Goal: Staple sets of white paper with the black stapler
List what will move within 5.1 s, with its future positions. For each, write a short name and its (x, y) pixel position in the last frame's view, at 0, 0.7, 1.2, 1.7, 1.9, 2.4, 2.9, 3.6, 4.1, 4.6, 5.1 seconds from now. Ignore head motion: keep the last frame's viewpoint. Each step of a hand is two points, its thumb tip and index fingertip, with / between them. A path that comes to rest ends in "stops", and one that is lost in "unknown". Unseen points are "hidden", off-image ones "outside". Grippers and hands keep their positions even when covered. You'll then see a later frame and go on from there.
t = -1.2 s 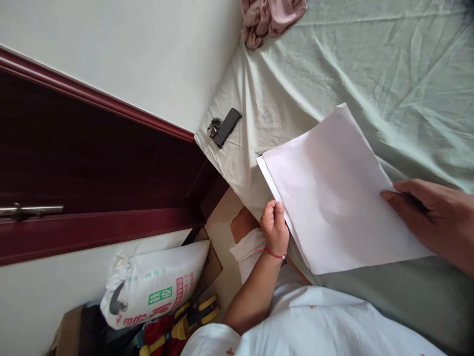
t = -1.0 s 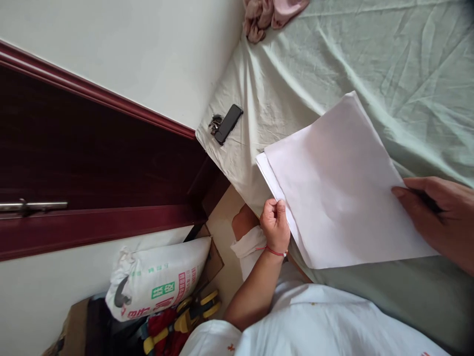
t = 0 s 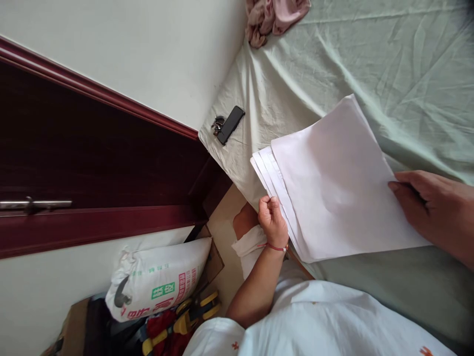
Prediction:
stack of white paper: (339, 187) (338, 184) (337, 187) (337, 189) (337, 189) (340, 181) (337, 192) (338, 190) (336, 193) (339, 197) (341, 196)
left hand: (273, 198)/(276, 203) (278, 197)/(282, 200) (277, 198)/(283, 200) (276, 198)/(282, 197) (277, 198)/(282, 196) (278, 198)/(282, 197) (278, 198)/(281, 193) (286, 197)/(283, 194) (281, 199)/(281, 194) (282, 200)/(280, 193) (275, 198)/(283, 201)
right hand: (396, 187)/(390, 182) (390, 189)/(399, 194) (389, 194)/(403, 205) (390, 196)/(392, 200) (389, 196)/(395, 200) (397, 185)/(398, 180) (392, 190)/(391, 187) (394, 190)/(391, 185) (397, 186)/(401, 168) (388, 189)/(393, 167) (396, 189)/(386, 177)

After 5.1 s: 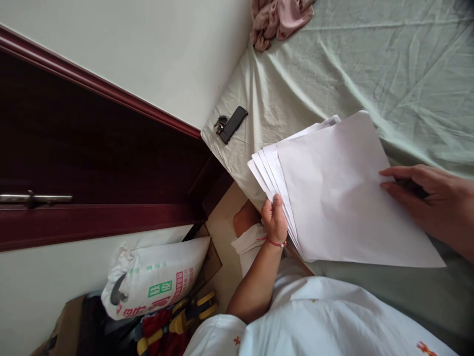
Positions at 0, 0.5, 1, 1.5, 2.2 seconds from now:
stack of white paper: (339, 193) (339, 193) (339, 193) (339, 194) (290, 174)
left hand: (276, 195)/(284, 198) (279, 195)/(285, 197) (286, 195)/(285, 192) (292, 196)/(290, 196) (258, 189)/(255, 180)
right hand: (391, 186)/(382, 175) (390, 187)/(378, 180) (390, 187)/(378, 183) (390, 188)/(378, 183) (375, 214)/(367, 211)

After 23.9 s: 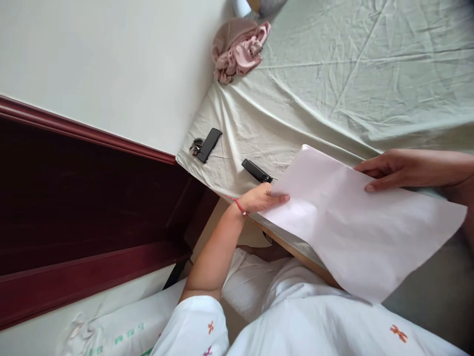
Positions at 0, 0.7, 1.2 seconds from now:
stack of white paper: (359, 218) (343, 201) (345, 195)
left hand: (289, 200)/(288, 204) (262, 187)/(253, 183) (258, 188)/(247, 177)
right hand: (365, 186)/(351, 183) (348, 171)/(348, 177) (351, 172)/(351, 175)

